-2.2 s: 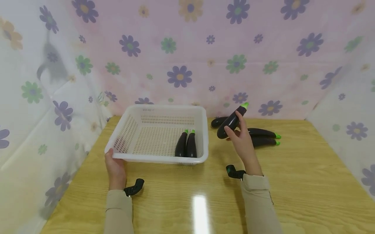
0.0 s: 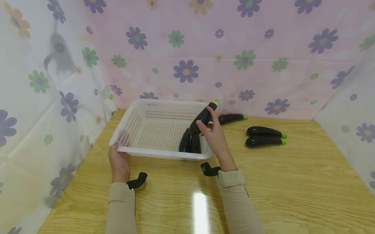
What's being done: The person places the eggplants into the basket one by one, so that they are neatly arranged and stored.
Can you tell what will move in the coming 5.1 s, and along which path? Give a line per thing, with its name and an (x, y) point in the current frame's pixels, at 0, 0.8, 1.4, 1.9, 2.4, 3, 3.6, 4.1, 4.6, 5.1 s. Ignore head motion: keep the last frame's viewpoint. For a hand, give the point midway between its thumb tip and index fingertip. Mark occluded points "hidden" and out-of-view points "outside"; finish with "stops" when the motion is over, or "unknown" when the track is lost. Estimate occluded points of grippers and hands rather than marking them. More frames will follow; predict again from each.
dark purple eggplant with green stem: (203, 118) (190, 117) (182, 121) (181, 121) (176, 124) (178, 132) (176, 135) (177, 136) (173, 140) (172, 140)
right hand: (206, 114) (191, 114) (185, 117) (181, 119) (175, 124) (175, 131) (174, 138) stops

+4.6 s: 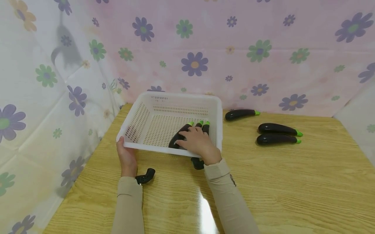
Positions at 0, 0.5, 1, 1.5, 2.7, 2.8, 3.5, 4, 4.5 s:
dark purple eggplant with green stem: (277, 139) (277, 139) (277, 139) (277, 139) (277, 139) (277, 139) (280, 139) (270, 137) (265, 135)
dark purple eggplant with green stem: (278, 129) (278, 129) (278, 129) (278, 129) (278, 129) (278, 129) (281, 129) (269, 126) (260, 123)
right hand: (181, 137) (181, 135) (186, 136) (193, 130) (255, 117) (261, 117) (273, 127) (263, 126) (266, 125)

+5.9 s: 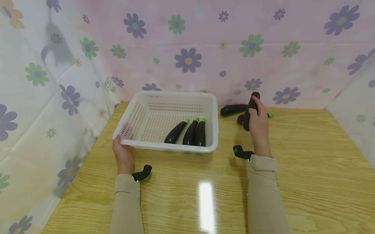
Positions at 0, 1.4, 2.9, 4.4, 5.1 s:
dark purple eggplant with green stem: (251, 111) (212, 110) (184, 121) (182, 127) (182, 131)
right hand: (258, 101) (214, 102) (184, 116) (182, 122) (185, 123)

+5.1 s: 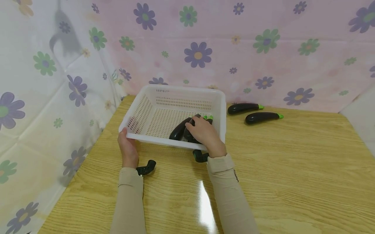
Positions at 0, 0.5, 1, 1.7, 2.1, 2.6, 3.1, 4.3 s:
right hand: (192, 120) (191, 123) (188, 122) (183, 121) (194, 117) (216, 107) (241, 100) (256, 115)

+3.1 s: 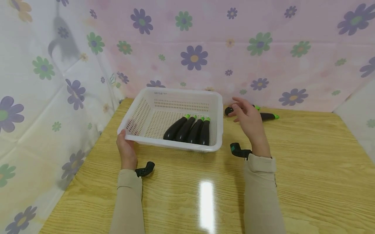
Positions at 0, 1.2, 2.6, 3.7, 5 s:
dark purple eggplant with green stem: (262, 117) (259, 117) (258, 118) (258, 114) (248, 109)
right hand: (237, 101) (252, 115) (257, 118) (267, 116) (263, 97)

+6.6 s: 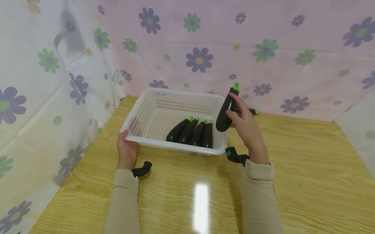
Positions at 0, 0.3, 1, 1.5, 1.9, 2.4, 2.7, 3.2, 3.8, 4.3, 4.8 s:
dark purple eggplant with green stem: (227, 109) (221, 110) (206, 111) (198, 114) (194, 115) (186, 117) (183, 117) (176, 117) (169, 122) (167, 124) (165, 124)
right hand: (233, 101) (227, 101) (213, 103) (203, 106) (194, 112) (186, 114) (183, 113) (176, 112) (168, 117) (165, 121) (162, 125)

